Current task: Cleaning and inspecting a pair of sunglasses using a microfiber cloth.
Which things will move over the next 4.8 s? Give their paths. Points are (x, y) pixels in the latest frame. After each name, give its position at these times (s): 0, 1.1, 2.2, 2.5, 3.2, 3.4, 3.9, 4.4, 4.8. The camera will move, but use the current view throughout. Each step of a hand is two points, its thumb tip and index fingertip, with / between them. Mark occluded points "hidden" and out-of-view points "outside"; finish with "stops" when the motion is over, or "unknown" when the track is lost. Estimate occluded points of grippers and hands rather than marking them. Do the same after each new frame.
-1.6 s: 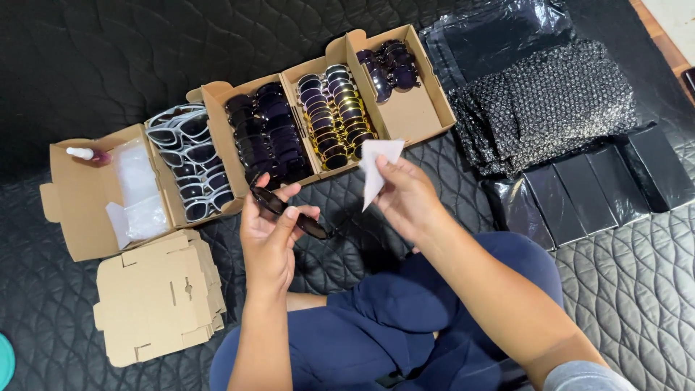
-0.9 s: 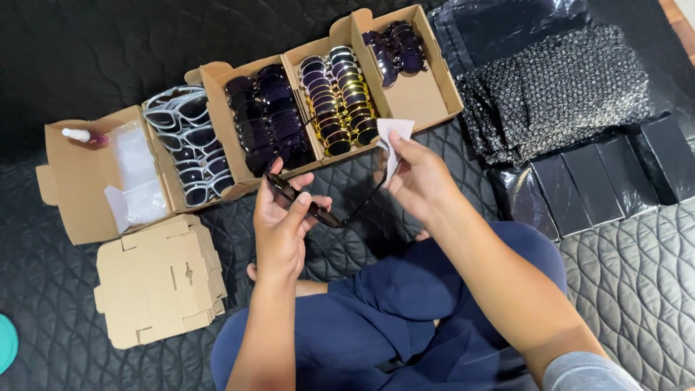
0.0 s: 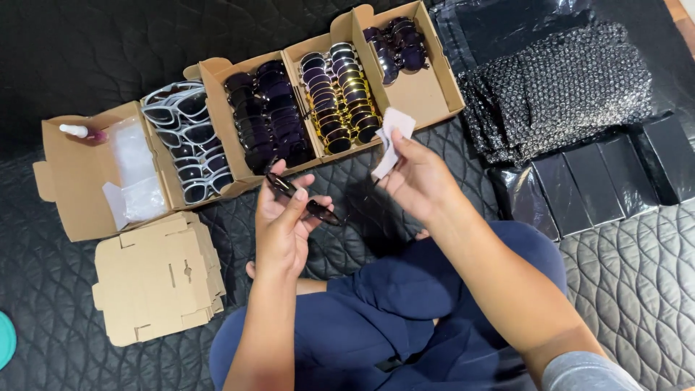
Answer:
black sunglasses: (303, 200) (304, 200) (355, 179) (362, 181) (365, 181) (363, 181) (366, 183) (365, 180) (360, 177)
white microfiber cloth: (392, 139) (385, 143) (376, 156) (375, 157) (373, 152) (373, 157) (378, 155) (374, 159) (374, 153)
left hand: (302, 190)/(284, 166) (305, 192)/(282, 169) (358, 212)/(352, 203) (368, 224)/(365, 217) (370, 222)/(372, 225) (368, 224)/(366, 225) (355, 223)/(368, 229) (352, 223)/(363, 228) (352, 219)/(362, 224)
right hand: (392, 134)/(387, 139) (386, 141)/(380, 139) (366, 156)/(370, 156) (364, 160)/(368, 158) (367, 151)/(371, 143) (365, 158)/(372, 151) (379, 149)/(377, 146) (365, 169)/(373, 159) (377, 146)/(373, 144)

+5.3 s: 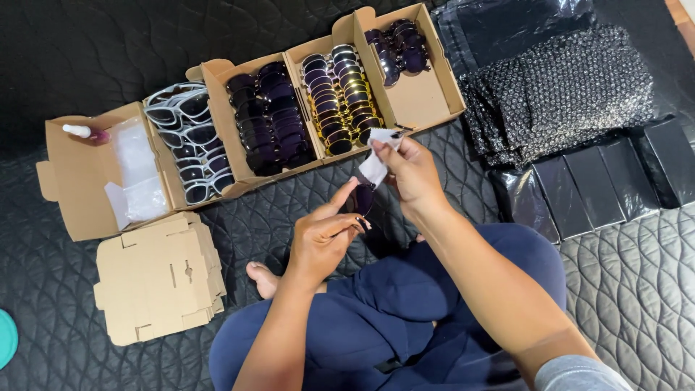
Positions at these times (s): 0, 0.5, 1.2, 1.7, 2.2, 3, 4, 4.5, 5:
black sunglasses: (369, 179) (360, 177) (352, 166) (358, 165) (360, 169) (355, 168) stops
white microfiber cloth: (379, 155) (370, 162) (355, 177) (357, 184) (354, 190) (357, 196) (362, 188) stops
left hand: (357, 223)/(366, 229) (359, 219)/(361, 229) (354, 211)/(354, 213) (355, 217)/(359, 215) (352, 221)/(359, 219) (357, 214)/(359, 214) stops
right hand: (374, 145)/(374, 145) (362, 163)/(367, 153) (348, 181)/(349, 174) (348, 182)/(351, 178) (337, 199)/(338, 188) (353, 205)/(348, 194) (357, 193)/(355, 181) (348, 182)/(351, 178) (347, 181)/(350, 179)

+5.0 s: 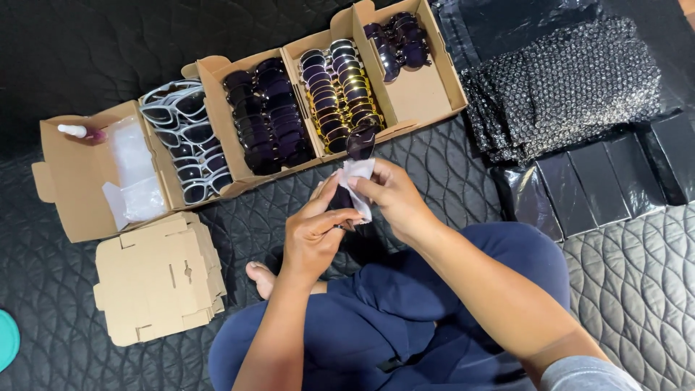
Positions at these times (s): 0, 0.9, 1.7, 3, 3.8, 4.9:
white microfiber cloth: (357, 187) (359, 191) (366, 167) (364, 172) (351, 195) (351, 188)
right hand: (345, 181)/(349, 179) (356, 198)/(352, 183) (365, 156)/(362, 158) (357, 163)/(357, 160) (346, 205)/(338, 192) (343, 196)/(342, 186)

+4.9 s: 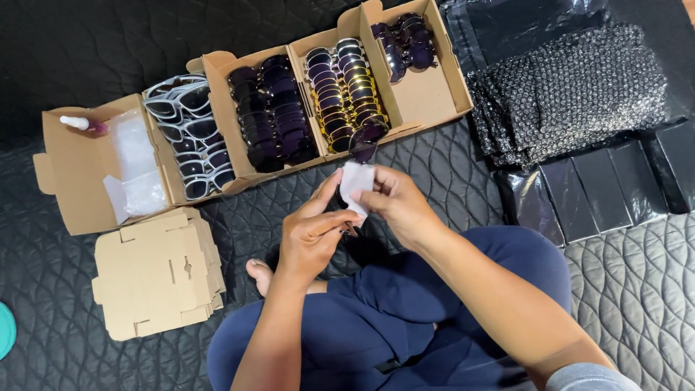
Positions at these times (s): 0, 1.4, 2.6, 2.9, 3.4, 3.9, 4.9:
black sunglasses: (356, 166) (364, 181) (360, 178) (367, 181) (353, 165) (357, 172) (348, 166)
white microfiber cloth: (356, 188) (377, 162) (376, 166) (373, 158) (351, 192) (350, 196) (352, 185)
right hand: (348, 195)/(348, 185) (377, 163)/(380, 158) (372, 159)/(371, 158) (378, 143)/(379, 142) (342, 197)/(342, 190) (342, 200)/(342, 188) (346, 182)/(346, 176)

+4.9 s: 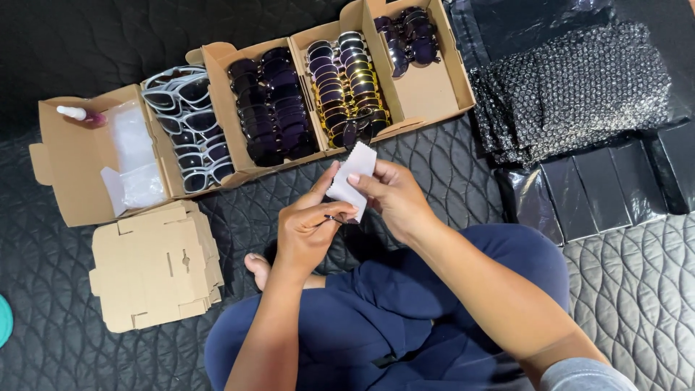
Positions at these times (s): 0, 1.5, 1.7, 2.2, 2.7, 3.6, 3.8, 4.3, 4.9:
black sunglasses: (349, 161) (365, 176) (362, 175) (351, 168) (356, 162) (358, 163) (356, 160) (349, 160) (347, 161)
white microfiber cloth: (353, 179) (371, 153) (372, 163) (359, 169) (354, 183) (364, 184) (354, 180) stops
right hand: (347, 177)/(347, 171) (369, 136)/(371, 136) (364, 160)/(368, 152) (356, 163)/(355, 160) (341, 187)/(343, 182) (357, 189)/(352, 180) (344, 184)/(342, 176) (345, 186)/(342, 189) (346, 179)/(345, 183)

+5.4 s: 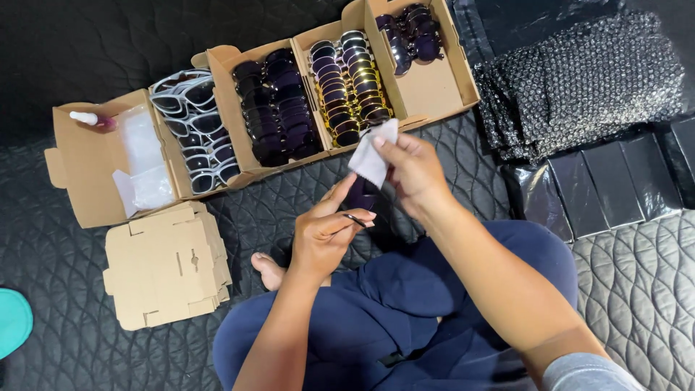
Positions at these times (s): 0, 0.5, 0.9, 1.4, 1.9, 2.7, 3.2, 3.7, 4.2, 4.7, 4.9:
black sunglasses: (367, 174) (366, 173) (367, 174) (368, 177) (368, 175) (352, 159) (347, 155) (325, 189) (296, 185) (298, 183) (302, 186)
white microfiber cloth: (372, 153) (374, 149) (377, 149) (371, 160) (373, 156) (358, 174) (359, 186) (354, 206) (361, 172) (358, 172) (355, 177)
left hand: (370, 218)/(371, 217) (366, 224)/(368, 224) (367, 221)/(371, 220) (362, 218)/(365, 218) (365, 221)/(368, 219) (358, 210)/(359, 211) (355, 206)/(326, 162) (324, 194)/(313, 158) (298, 180)/(285, 161) (296, 175)/(288, 164) (303, 176)/(295, 167)
right hand: (374, 139)/(370, 140) (378, 132)/(374, 136) (380, 134)/(375, 136) (369, 149)/(367, 149) (375, 140)/(371, 141) (353, 168)/(352, 167) (352, 188)/(351, 189) (347, 214)/(342, 212) (370, 163)/(358, 174) (367, 168)/(357, 173) (347, 183)/(348, 177)

